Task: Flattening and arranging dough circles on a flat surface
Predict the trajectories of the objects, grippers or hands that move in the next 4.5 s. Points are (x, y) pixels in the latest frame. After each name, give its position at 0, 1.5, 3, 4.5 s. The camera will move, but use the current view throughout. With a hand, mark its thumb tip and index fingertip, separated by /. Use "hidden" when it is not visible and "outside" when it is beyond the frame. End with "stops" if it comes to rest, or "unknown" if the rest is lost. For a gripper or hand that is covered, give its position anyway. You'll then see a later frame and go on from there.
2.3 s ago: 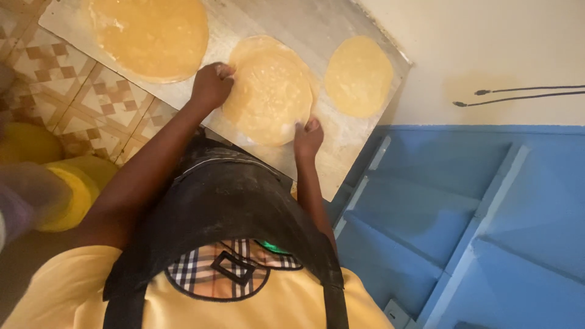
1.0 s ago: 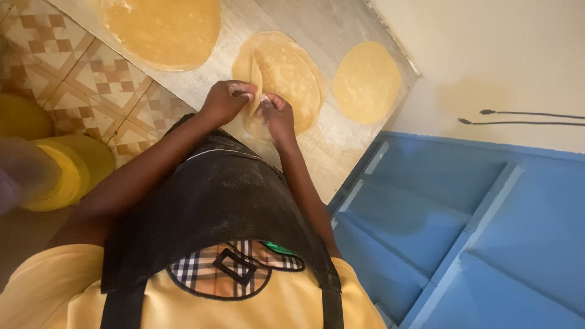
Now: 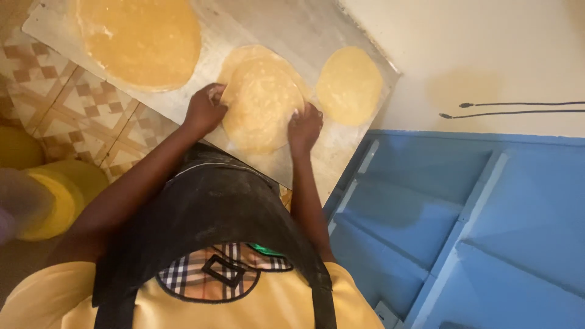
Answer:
thin round dough sheet: (261, 102) (254, 90) stops
left hand: (224, 106)/(225, 88) (268, 108)/(268, 104) (284, 116)/(280, 107) (266, 111)/(269, 95)
right hand: (295, 113)/(305, 104) (276, 117)/(275, 113) (286, 119)/(284, 113) (276, 118)/(280, 98)

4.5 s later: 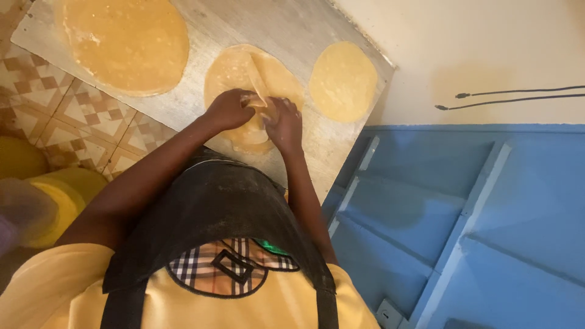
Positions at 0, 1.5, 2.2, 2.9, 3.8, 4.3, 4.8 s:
thin round dough sheet: (243, 88) (254, 104) (189, 65) hidden (359, 95) (352, 86) (350, 84)
thin round dough sheet: hidden hidden (260, 83) (253, 93) (247, 85) stops
left hand: (254, 112)/(257, 95) (255, 76)/(256, 76) (157, 21)/(156, 27) (216, 12)/(220, 8) (385, 74)/(371, 58) (336, 67)/(340, 50) (337, 57)/(338, 53)
right hand: (266, 119)/(270, 98) (271, 79)/(278, 70) (297, 89)/(291, 93) (298, 118)/(311, 108) (375, 112)/(369, 111) (363, 112)/(363, 116) (367, 111)/(366, 110)

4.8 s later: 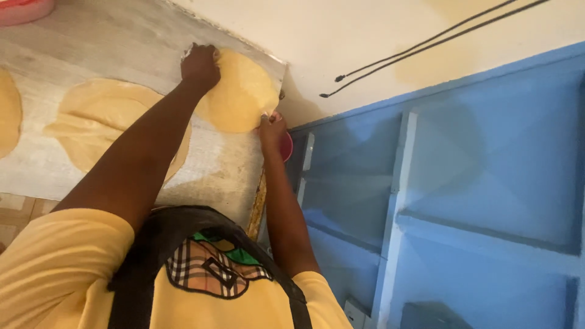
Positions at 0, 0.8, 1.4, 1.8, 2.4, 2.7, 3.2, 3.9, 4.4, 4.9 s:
thin round dough sheet: (102, 119) (102, 119) (130, 127) (116, 140) (123, 185) (130, 149) (130, 135) (143, 137) (217, 134) (245, 97)
left hand: (213, 67)/(214, 62) (191, 69)/(184, 41) (92, 122)/(76, 97) (93, 132)/(94, 98) (67, 183)/(98, 158) (104, 126)/(110, 106) (82, 104)/(86, 106) (121, 92)/(130, 92) (191, 101)/(196, 96) (216, 84)/(210, 74)
right hand: (264, 114)/(263, 114) (263, 113)/(272, 110) (167, 130)/(171, 115) (146, 140)/(142, 131) (150, 186)/(151, 155) (181, 123)/(182, 105) (180, 138)/(186, 129) (185, 138)/(195, 134) (262, 137)/(266, 136) (275, 101)/(280, 98)

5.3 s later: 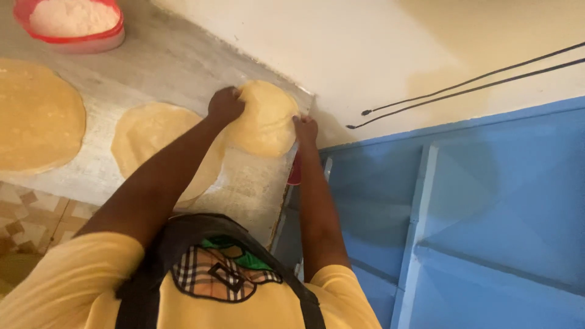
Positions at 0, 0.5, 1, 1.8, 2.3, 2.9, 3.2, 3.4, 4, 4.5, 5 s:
thin round dough sheet: (160, 146) (160, 146) (160, 146) (147, 151) (156, 152) (136, 155) (145, 156) (144, 158) (145, 156) (149, 156) (139, 129)
left hand: (241, 103)/(240, 99) (239, 89)/(238, 89) (222, 100)/(220, 99) (97, 169)/(94, 158) (127, 140)/(124, 129) (101, 159)/(100, 154) (112, 152)/(112, 145) (108, 148)/(111, 144) (109, 150)/(115, 146) (117, 166)/(120, 156) (114, 144)/(137, 143)
right hand: (288, 119)/(294, 118) (292, 109)/(294, 107) (291, 134)/(298, 134) (202, 159)/(217, 148) (186, 181)/(212, 176) (194, 173)/(198, 166) (197, 169)/(200, 161) (197, 169)/(201, 162) (203, 172)/(207, 167) (201, 166)/(204, 162) (128, 151)/(126, 141)

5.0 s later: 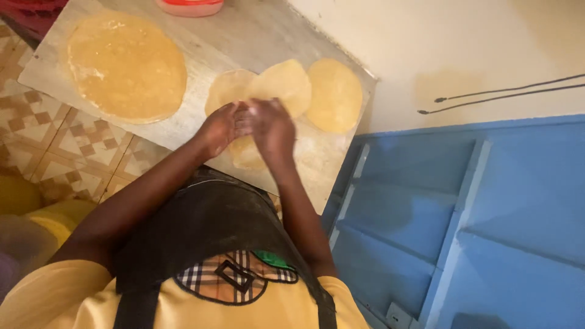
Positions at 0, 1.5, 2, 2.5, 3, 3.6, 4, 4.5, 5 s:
thin round dough sheet: (282, 90) (245, 112) stops
left hand: (237, 102)/(250, 103) (206, 131)/(206, 125) (211, 132)/(214, 131) (210, 133)/(212, 130) (208, 126)/(210, 123) (208, 124)/(210, 123) (207, 123)/(208, 123) (206, 123)/(210, 122) (219, 119)/(208, 123)
right hand: (253, 109)/(253, 99) (274, 148)/(277, 142) (225, 137)/(225, 131) (223, 137)/(222, 134) (218, 128)/(216, 125) (215, 125)/(216, 121) (215, 125)/(215, 122) (217, 126)/(215, 121) (213, 131)/(215, 129)

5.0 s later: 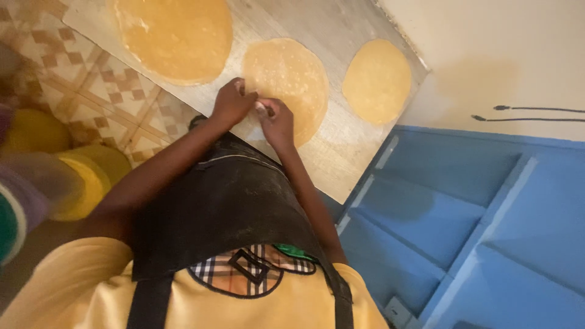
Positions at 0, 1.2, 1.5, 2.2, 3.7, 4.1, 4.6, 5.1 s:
thin round dough sheet: (287, 87) (293, 105) (347, 101) (291, 112) (286, 102) (287, 102) stops
flour-speckled dough sheet: hidden (197, 39) (204, 58) stops
left hand: (261, 94)/(248, 96) (231, 89)/(217, 59) (259, 96)/(263, 93) (259, 92)/(265, 81) (247, 102)/(247, 97) (248, 114)/(245, 104) (243, 108)/(245, 103) (253, 88)/(257, 78)
right hand: (255, 107)/(256, 105) (317, 114)/(322, 114) (334, 101)/(343, 92) (297, 143)/(309, 135) (321, 135)/(322, 131) (317, 136)/(318, 132) (312, 143)/(308, 143) (301, 150)/(303, 155)

